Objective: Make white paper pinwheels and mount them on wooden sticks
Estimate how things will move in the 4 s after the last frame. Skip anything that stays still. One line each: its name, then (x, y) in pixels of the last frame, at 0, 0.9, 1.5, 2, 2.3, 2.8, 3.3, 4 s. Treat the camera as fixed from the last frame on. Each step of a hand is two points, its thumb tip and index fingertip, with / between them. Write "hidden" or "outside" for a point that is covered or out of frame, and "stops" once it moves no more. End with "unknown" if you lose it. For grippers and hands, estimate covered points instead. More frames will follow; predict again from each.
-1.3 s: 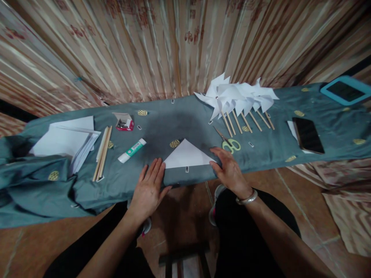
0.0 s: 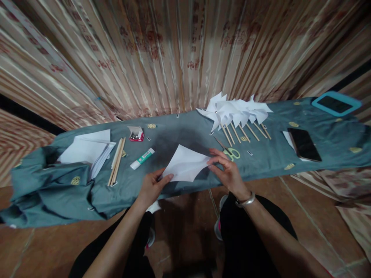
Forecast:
creased white square paper sheet: (186, 164) (181, 161) (161, 148) (165, 145) (167, 146) (168, 146) (168, 147) (171, 149)
green-handled scissors: (227, 151) (226, 155) (208, 170) (193, 185) (194, 182) stops
left hand: (174, 174)/(174, 170) (164, 165)/(164, 162) (147, 156)/(145, 157) (151, 154)/(149, 154) (154, 155)/(152, 154) (155, 155)/(153, 154) (154, 155)/(152, 155) (157, 156)/(156, 156)
right hand: (209, 164)/(208, 165) (227, 159)/(228, 154) (208, 174)/(199, 169) (193, 194)/(183, 185) (193, 192)/(184, 183) stops

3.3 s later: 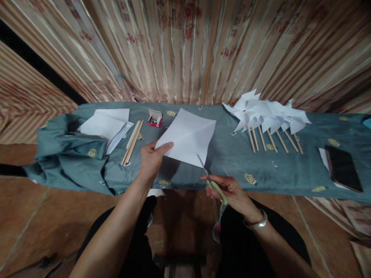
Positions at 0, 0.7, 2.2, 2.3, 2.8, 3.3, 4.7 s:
creased white square paper sheet: (189, 137) (192, 140) (199, 145) (199, 144) (200, 145) (200, 146) (200, 159)
green-handled scissors: (210, 181) (211, 179) (214, 176) (213, 177) (214, 176) (213, 177) (246, 157)
left hand: (173, 143)/(171, 142) (177, 145)/(174, 144) (185, 150)/(181, 149) (186, 150)/(182, 149) (186, 152)/(183, 150) (186, 152)/(183, 150) (185, 159)/(182, 157)
right hand: (208, 191)/(199, 180) (207, 188)/(200, 179) (205, 188)/(208, 180) (205, 187)/(208, 180) (206, 186)/(207, 180) (206, 186)/(206, 177) (231, 163)/(234, 155)

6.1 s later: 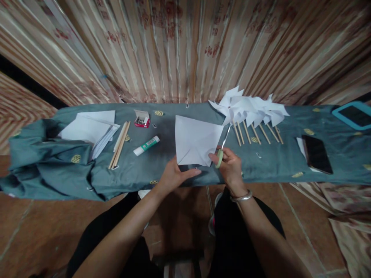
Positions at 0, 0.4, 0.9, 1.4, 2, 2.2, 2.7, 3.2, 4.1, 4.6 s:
creased white square paper sheet: (197, 141) (186, 141) (166, 130) (172, 132) (174, 133) (174, 133) (173, 133) (173, 132) (176, 136) (176, 135)
green-handled scissors: (222, 148) (210, 151) (196, 177) (193, 176) stops
left hand: (200, 171)/(194, 154) (190, 157)/(186, 150) (175, 144)/(167, 135) (180, 147)/(172, 138) (181, 147)/(172, 137) (181, 147)/(172, 137) (181, 147)/(172, 137) (180, 147)/(172, 138) (179, 150)/(175, 143) (180, 150)/(175, 143)
right hand: (208, 155)/(214, 149) (198, 159)/(202, 154) (190, 185)/(187, 181) (186, 185)/(185, 183) (187, 183)/(185, 182) (187, 184)/(185, 182) (187, 184)/(186, 181) stops

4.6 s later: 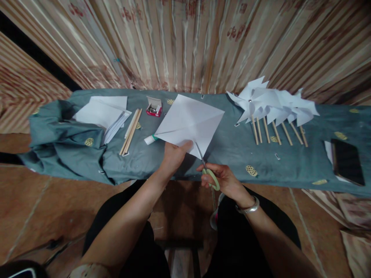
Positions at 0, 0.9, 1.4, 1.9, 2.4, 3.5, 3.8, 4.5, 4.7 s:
creased white square paper sheet: (190, 126) (193, 127) (195, 129) (198, 131) (199, 132) (198, 132) (183, 125) (210, 148) (211, 149)
green-handled scissors: (206, 168) (207, 167) (207, 166) (208, 166) (209, 165) (208, 166) (214, 168) (245, 146) (242, 146)
left hand: (193, 142)/(188, 134) (195, 144)/(191, 139) (198, 146)/(193, 141) (198, 148)/(194, 143) (200, 149)/(196, 149) (199, 148)/(195, 145) (190, 141)/(187, 137) (196, 152)/(191, 157) (198, 153)/(195, 155)
right hand: (198, 178)/(197, 173) (199, 176)/(197, 171) (199, 176)/(197, 170) (199, 175)/(198, 171) (200, 174)/(199, 171) (200, 175)/(199, 172) (211, 175)/(205, 174) (239, 148)/(234, 151) (227, 152)/(226, 147)

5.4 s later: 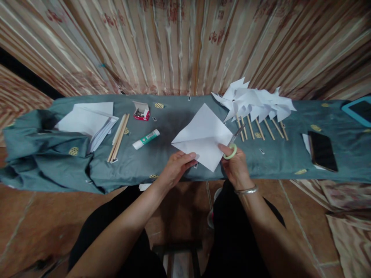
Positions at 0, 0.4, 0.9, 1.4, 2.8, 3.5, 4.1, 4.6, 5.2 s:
creased white square paper sheet: (206, 137) (193, 141) (171, 124) (176, 127) (176, 127) (180, 129) (180, 129) (183, 133) (186, 134)
green-handled scissors: (232, 144) (221, 147) (199, 168) (197, 172) (197, 172) (198, 169) (197, 168) stops
left hand: (196, 153)/(195, 151) (188, 145)/(184, 140) (167, 132)/(163, 127) (171, 134)/(169, 129) (170, 134)/(168, 129) (175, 135)/(171, 129) (175, 136)/(172, 130) (179, 137)/(176, 133) (181, 140)/(177, 135)
right hand: (217, 145)/(221, 142) (210, 149)/(211, 152) (196, 175)/(189, 173) (192, 180)/(188, 178) (190, 182)/(190, 176) (190, 179)/(189, 174) (189, 178)/(189, 173) (188, 178)/(190, 171) (189, 176)/(190, 168)

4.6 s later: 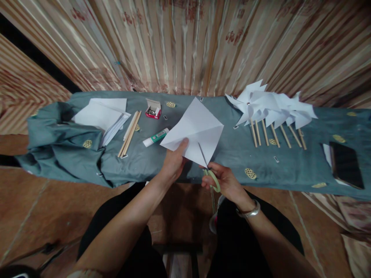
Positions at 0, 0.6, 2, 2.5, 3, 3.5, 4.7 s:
creased white square paper sheet: (195, 134) (198, 135) (199, 136) (193, 133) (183, 130) (199, 148) (210, 136)
green-handled scissors: (209, 169) (210, 169) (210, 167) (208, 173) (226, 178) (246, 148) (230, 145)
left hand: (191, 138)/(187, 133) (193, 140)/(188, 135) (195, 141)/(191, 137) (188, 138)/(184, 130) (180, 137)/(178, 132) (195, 150)/(192, 146) (210, 154)/(203, 141)
right hand: (199, 180)/(200, 173) (199, 178)/(199, 170) (200, 177)/(203, 175) (199, 184)/(199, 177) (226, 186)/(215, 182) (230, 155)/(234, 146) (217, 147)/(222, 146)

